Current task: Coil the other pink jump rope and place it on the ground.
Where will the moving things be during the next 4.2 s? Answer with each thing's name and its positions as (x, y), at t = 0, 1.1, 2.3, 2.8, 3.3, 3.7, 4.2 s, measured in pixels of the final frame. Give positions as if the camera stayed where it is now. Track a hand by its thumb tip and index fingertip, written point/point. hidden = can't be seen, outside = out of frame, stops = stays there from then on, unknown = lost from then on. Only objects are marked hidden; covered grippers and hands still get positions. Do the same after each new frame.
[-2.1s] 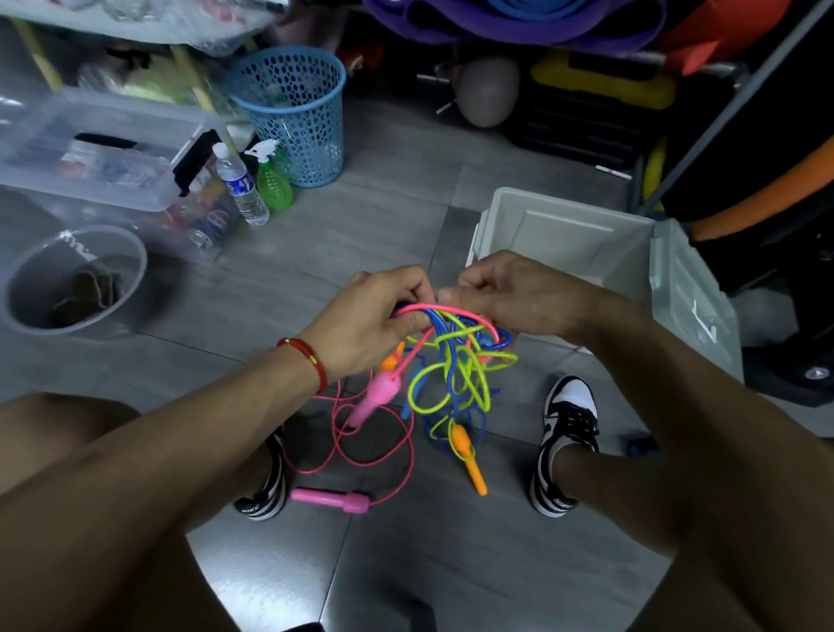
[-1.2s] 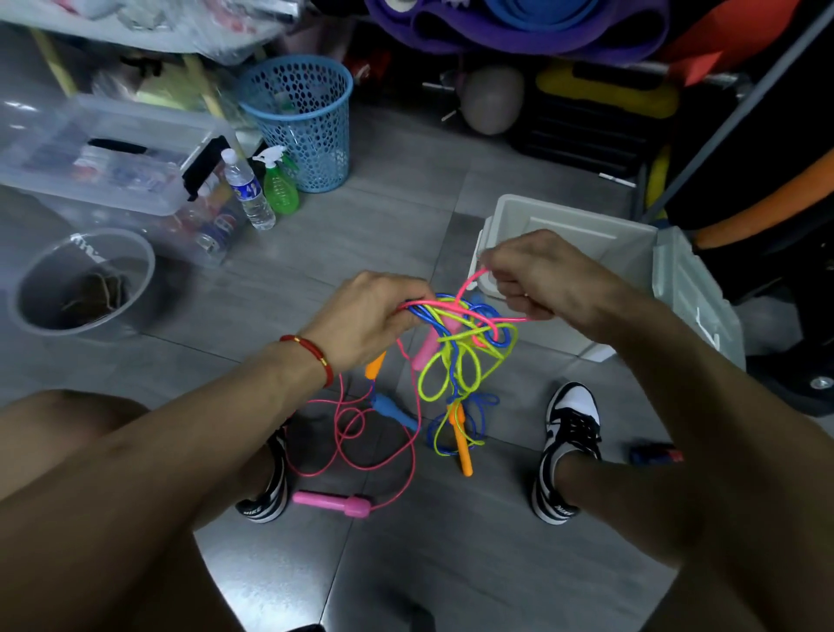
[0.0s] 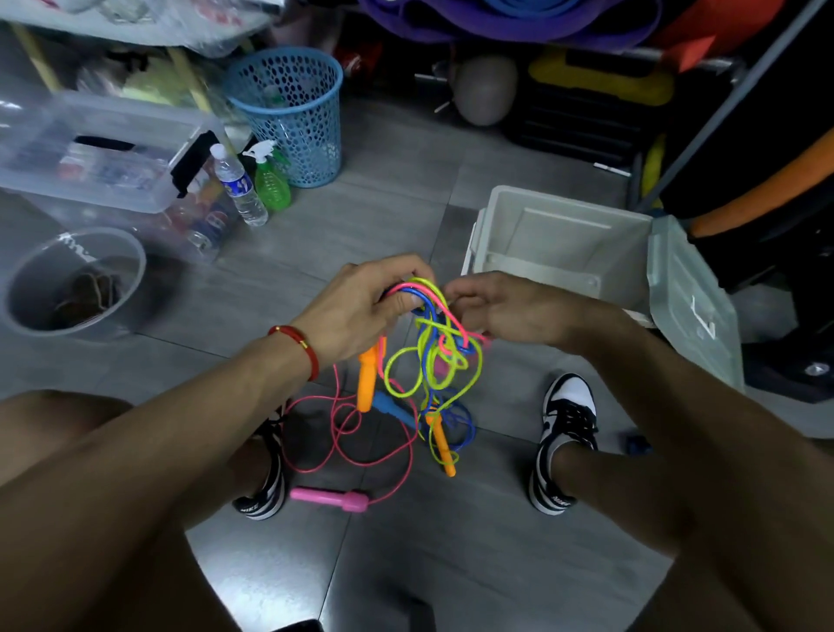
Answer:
pink jump rope: (384, 384) (409, 357) (393, 340) (407, 371) (369, 382) stops
tangled yellow and blue jump ropes: (437, 358) (461, 310) (484, 340) (470, 352) (450, 343) (443, 353) (429, 339)
left hand: (419, 298)/(429, 294) (381, 283)/(375, 299) (423, 243)/(414, 270) (484, 307)/(451, 302) (435, 300)/(431, 300) (436, 298)/(422, 297) (416, 278)/(410, 271)
right hand: (459, 328)/(433, 324) (522, 222)/(509, 236) (490, 272)/(487, 275) (468, 264)/(469, 260) (453, 266)/(462, 229) (438, 305)/(449, 291) (460, 285)/(461, 282)

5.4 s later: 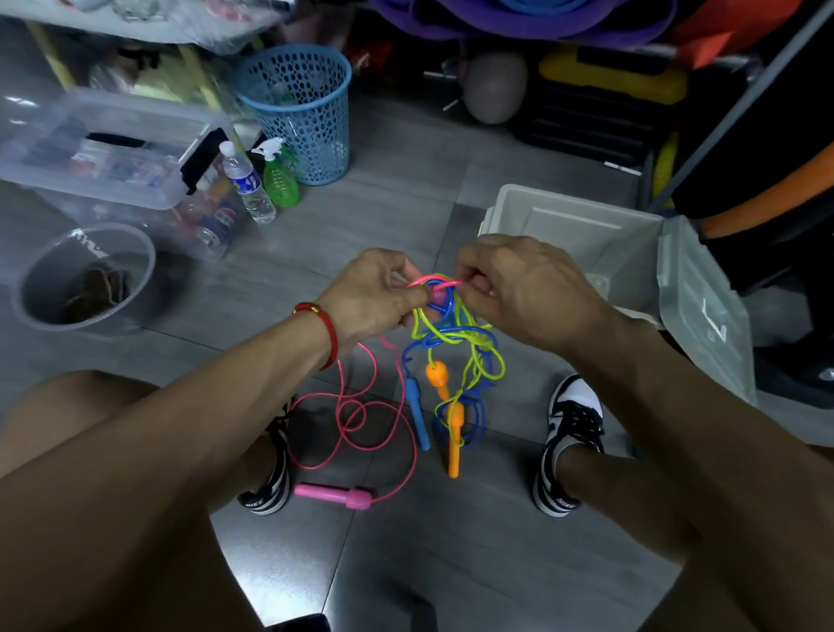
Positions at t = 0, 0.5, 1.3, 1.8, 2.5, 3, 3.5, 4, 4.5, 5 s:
pink jump rope: (378, 371) (374, 364) (385, 335) (377, 370) (360, 384) (354, 372) (375, 393) (364, 391) (352, 371) (371, 373)
tangled yellow and blue jump ropes: (450, 354) (437, 353) (444, 349) (431, 346) (416, 362) (447, 388) (441, 392) (439, 383) (435, 359) (457, 378)
left hand: (435, 295)/(426, 293) (408, 281)/(404, 287) (395, 290)/(395, 309) (412, 293)/(415, 291) (428, 271)/(432, 277) (348, 232)/(349, 225) (473, 307)/(469, 301) (467, 272)/(460, 275) (382, 224)/(381, 237) (425, 259)/(433, 272)
right hand: (455, 292)/(463, 287) (449, 315)/(452, 319) (489, 228)/(481, 260) (570, 234)/(560, 242) (470, 318)/(460, 298) (480, 305)/(481, 317) (446, 265)/(462, 279) (433, 341)/(459, 324) (475, 308)/(464, 301) (492, 311)/(510, 309)

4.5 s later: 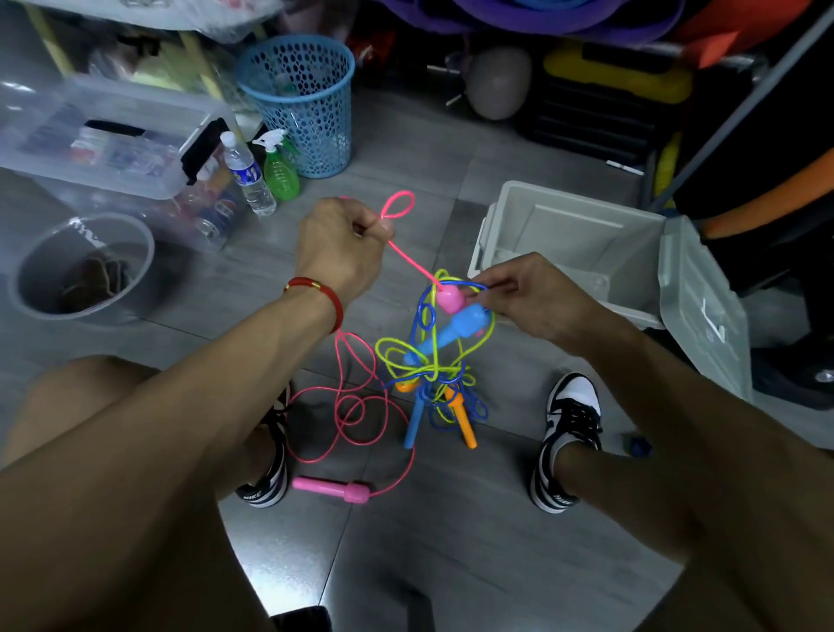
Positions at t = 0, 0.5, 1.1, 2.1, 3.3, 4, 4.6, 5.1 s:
pink jump rope: (354, 365) (374, 367) (383, 361) (348, 387) (339, 399) (386, 310) (419, 281) (408, 262)
tangled yellow and blue jump ropes: (437, 354) (458, 374) (453, 370) (459, 382) stops
left hand: (387, 218)/(385, 230) (430, 253)/(438, 266) (449, 243)/(450, 263) (333, 310)/(321, 278) (293, 413)/(307, 399) (378, 325)/(400, 309) (411, 307)/(433, 300) (398, 291)/(414, 288)
right hand: (478, 304)/(467, 297) (495, 307)/(513, 306) (501, 310)/(502, 309) (372, 327)/(383, 338) (392, 525)/(393, 519) (427, 237)/(418, 248) (491, 201)/(482, 211) (465, 156)/(451, 156)

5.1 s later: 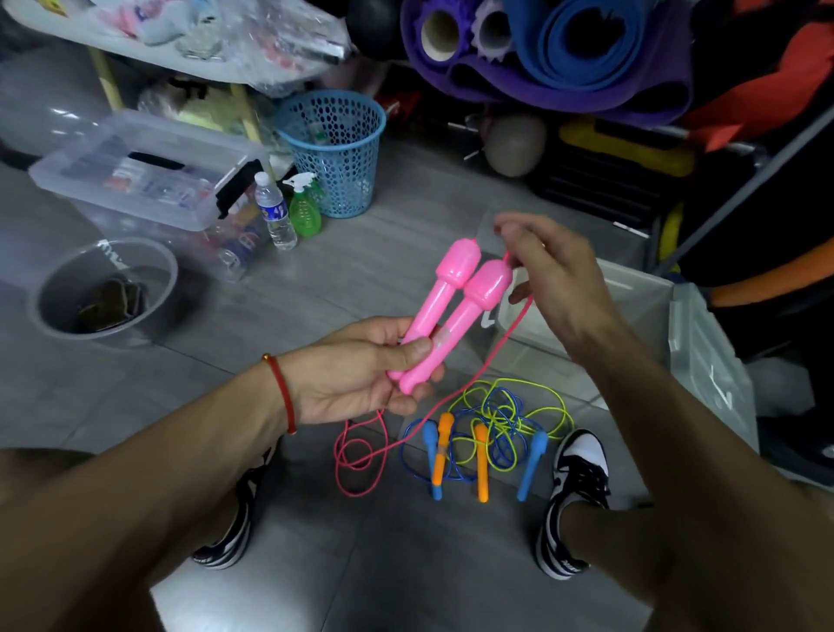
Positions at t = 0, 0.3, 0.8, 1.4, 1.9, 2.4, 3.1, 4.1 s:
pink jump rope: (446, 323) (447, 330) (382, 261) (354, 264) (381, 329) (475, 407) (354, 335) (458, 469)
left hand: (436, 352)/(450, 348) (430, 366)/(451, 365) (384, 289)/(403, 289) (349, 284)/(352, 272) (348, 342)/(350, 333) (424, 420)/(425, 404) (324, 350)/(319, 322) (413, 459)/(416, 425)
right hand: (507, 231)/(491, 227) (468, 261)/(456, 266) (426, 292)/(420, 326) (411, 332)/(421, 336) (433, 332)/(456, 332) (453, 365)/(458, 359) (394, 395)/(385, 427) (426, 377)/(443, 370)

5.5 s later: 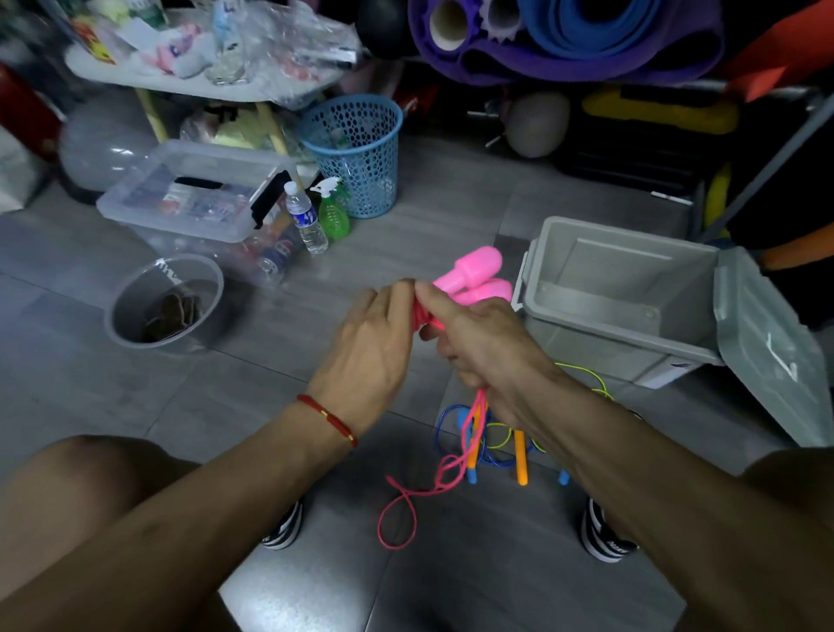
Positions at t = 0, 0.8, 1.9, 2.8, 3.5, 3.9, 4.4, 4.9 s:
pink jump rope: (450, 293) (419, 299) (463, 385) (429, 313) (464, 301) (433, 328) (412, 317) (460, 382)
left hand: (397, 323)/(417, 292) (417, 297)/(428, 311) (461, 394)/(457, 372) (432, 353)/(424, 310) (448, 365)/(442, 302) (433, 360)/(440, 327) (409, 339)/(402, 315) (476, 392)/(445, 359)
right hand: (420, 283)/(421, 328) (429, 325)/(434, 350) (456, 365)/(475, 333) (440, 350)/(423, 368) (443, 295)/(457, 341) (425, 339)/(433, 375) (443, 355)/(430, 382) (445, 360)/(457, 344)

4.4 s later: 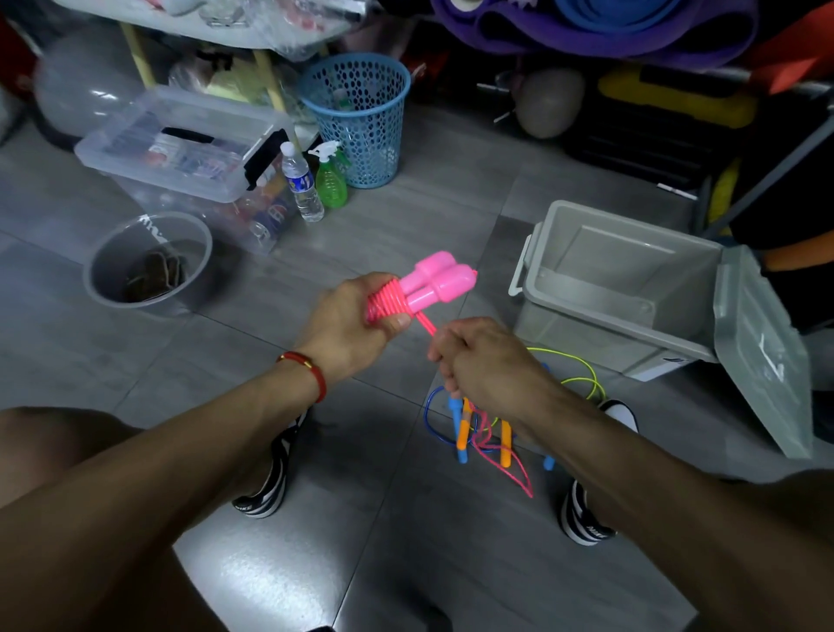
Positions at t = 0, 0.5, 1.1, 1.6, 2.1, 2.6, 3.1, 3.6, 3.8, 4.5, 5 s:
pink jump rope: (414, 293) (461, 363) (475, 386) (405, 299) (444, 356) (469, 394) (432, 291) (469, 288) (476, 290) (461, 284) (451, 290)
left hand: (410, 316)/(403, 291) (478, 375)/(447, 340) (473, 411)/(466, 363) (408, 321)/(391, 278) (449, 373)/(453, 324) (471, 417)/(468, 385) (427, 312)/(427, 284) (456, 299)/(455, 254) (474, 323)/(471, 261) (455, 315)/(451, 259) (440, 317)/(448, 311)
right hand: (445, 335)/(431, 362) (448, 340)/(461, 325) (483, 337)/(490, 334) (433, 350)/(416, 374) (451, 346)/(459, 328) (480, 369)/(502, 345) (457, 329)/(436, 344) (481, 264)/(466, 304) (491, 262)/(485, 312) (458, 266)/(462, 313) (451, 293)/(456, 321)

